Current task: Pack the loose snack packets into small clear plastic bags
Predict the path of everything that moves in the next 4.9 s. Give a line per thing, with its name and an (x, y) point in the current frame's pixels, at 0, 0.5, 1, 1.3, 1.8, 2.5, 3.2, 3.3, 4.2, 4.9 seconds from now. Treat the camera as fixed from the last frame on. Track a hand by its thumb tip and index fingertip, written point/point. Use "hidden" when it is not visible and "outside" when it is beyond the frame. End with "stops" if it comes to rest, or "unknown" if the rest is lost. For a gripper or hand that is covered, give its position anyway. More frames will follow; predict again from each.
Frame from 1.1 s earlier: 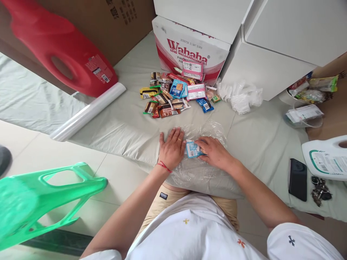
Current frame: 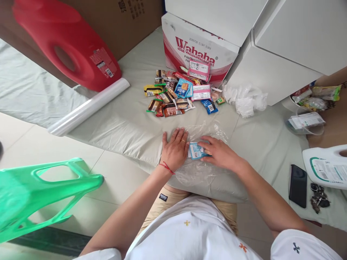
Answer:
small white and blue cracker packet: (207, 151) (199, 111) stops
blue biscuit packets: (184, 88) (184, 88) (188, 88) (215, 120) (202, 145) (207, 138) (197, 145) (198, 144) (199, 146) (193, 148)
left hand: (188, 142)/(189, 132) (188, 142)/(189, 132) (188, 143)/(189, 133) (188, 143)/(189, 133) (187, 143)/(190, 133) (187, 143)/(189, 133) (186, 142)/(188, 132) (186, 142)/(188, 132) (181, 142)/(184, 130) (180, 145)/(176, 126)
right hand: (202, 156)/(196, 144) (192, 100)/(197, 94) (182, 76)/(190, 81) (217, 111)/(221, 116) (204, 139)/(207, 141) (213, 131)/(215, 137) (199, 151)/(196, 144) (197, 152)/(195, 141) (201, 137)/(199, 128) (195, 157)/(195, 138)

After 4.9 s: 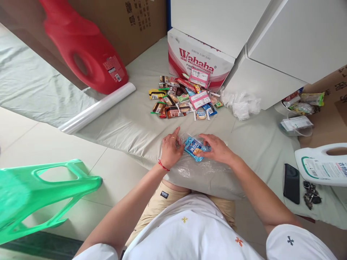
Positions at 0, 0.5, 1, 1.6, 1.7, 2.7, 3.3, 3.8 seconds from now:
light blue packet with white ends: (196, 151) (197, 152) (199, 152) (203, 151) (203, 151) hidden hidden hidden
blue biscuit packets: (194, 147) (195, 144) (196, 143) (197, 142) (198, 142) (200, 145) (200, 148) (206, 146)
clear plastic bag: (200, 157) (202, 157) (202, 158) (202, 156) (203, 156) (203, 155) (201, 160) (206, 158)
left hand: (182, 144)/(179, 127) (184, 144)/(187, 143) (177, 154)/(185, 155) (175, 157)/(181, 160) (176, 157)/(181, 160) (177, 160)/(181, 165) (172, 157)/(176, 157) (200, 158)/(210, 154)
right hand: (196, 156)/(196, 138) (204, 150)/(198, 146) (204, 149)/(201, 137) (209, 138)/(205, 138) (210, 138)/(206, 139) (219, 144)/(213, 144) (220, 148)/(213, 147) (226, 149)/(219, 148)

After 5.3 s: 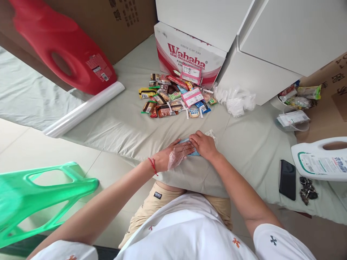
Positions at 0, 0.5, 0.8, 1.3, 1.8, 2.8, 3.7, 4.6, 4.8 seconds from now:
clear plastic bag: (191, 149) (191, 148) (188, 149) (196, 145) (197, 144) (187, 150) (195, 145) stops
left hand: (185, 156)/(195, 150) (168, 148)/(160, 138) (174, 147)/(173, 147) (180, 152)/(197, 147) (181, 152)/(196, 148) (176, 157)/(171, 156) (184, 150)/(186, 153) (186, 145)/(189, 144) (184, 143)/(186, 140)
right hand: (191, 139)/(190, 140) (191, 140)/(190, 140) (194, 137)/(195, 136) (208, 137)/(209, 134) (205, 137)/(209, 139) (194, 152)/(188, 144) (194, 154)/(185, 145) (187, 164)/(189, 146) (192, 161)/(193, 143)

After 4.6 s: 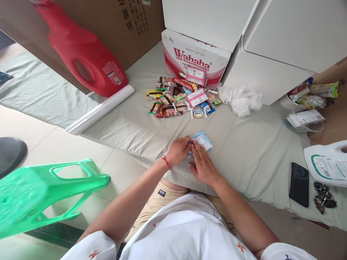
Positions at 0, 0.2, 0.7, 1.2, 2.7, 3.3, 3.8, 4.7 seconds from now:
light blue packet with white ends: hidden hidden hidden hidden (193, 153) (207, 163) (317, 117) hidden
blue biscuit packets: (199, 143) (198, 145) (198, 144) (198, 142) (190, 149) (205, 164) (311, 115) (297, 114)
clear plastic bag: (199, 144) (198, 145) (198, 144) (198, 142) (192, 151) (206, 164) (314, 116) (297, 114)
left hand: (190, 144)/(193, 144) (187, 142)/(190, 139) (200, 157)/(199, 141) (193, 156)/(195, 136) (191, 143)/(197, 141) (199, 151)/(202, 146) (190, 148)/(193, 145) (165, 156)/(169, 159)
right hand: (191, 163)/(193, 145) (195, 160)/(196, 142) (209, 149)/(205, 136) (198, 155)/(191, 144) (198, 153)/(195, 153) (211, 166)/(208, 162) (326, 117)/(315, 121) (238, 112)/(244, 109)

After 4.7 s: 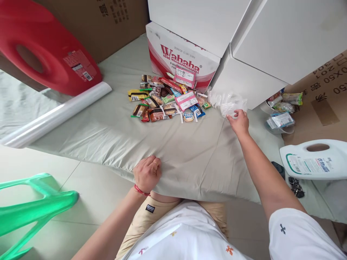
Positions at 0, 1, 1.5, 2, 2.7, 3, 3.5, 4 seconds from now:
clear plastic bag: (232, 110) (205, 133) (200, 133) (201, 132) (203, 141) (200, 139) (201, 137) (201, 135)
left hand: (154, 166)/(158, 170) (207, 139)/(204, 137) (189, 121)/(186, 125) (200, 132)/(196, 129) (203, 137)/(196, 138) (202, 134)/(196, 134) (205, 142)/(200, 137) (194, 127)/(187, 126)
right hand: (227, 116)/(232, 113) (211, 135)/(211, 133) (219, 132)/(218, 132) (202, 138)/(201, 137) (204, 139)/(204, 139) (202, 140)/(203, 139) (207, 137)/(208, 137) (217, 133)/(217, 133)

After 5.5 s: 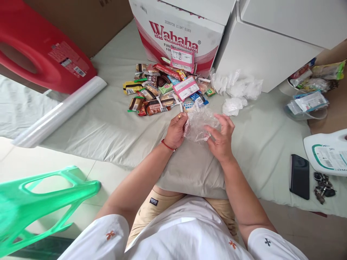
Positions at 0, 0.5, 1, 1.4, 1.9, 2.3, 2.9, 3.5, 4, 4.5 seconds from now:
clear plastic bag: (200, 125) (199, 125) (205, 120) (208, 123) (204, 125) (206, 125) (211, 137) (213, 134) (208, 139) (206, 134)
left hand: (189, 112)/(185, 121) (186, 109)/(184, 121) (189, 116)/(192, 118) (194, 118)/(194, 120) (201, 125)/(195, 127) (189, 117)/(185, 119) (186, 114)/(182, 117) (229, 152)/(215, 145) (196, 135)/(190, 140) (205, 147)/(201, 124)
right hand: (208, 132)/(204, 127) (213, 129)/(212, 128) (219, 126)/(218, 124) (210, 131)/(203, 130) (211, 130)/(208, 129) (227, 122)/(227, 124) (240, 131)/(239, 132) (223, 143)/(225, 144) (226, 143)/(227, 145) (218, 149)/(218, 149)

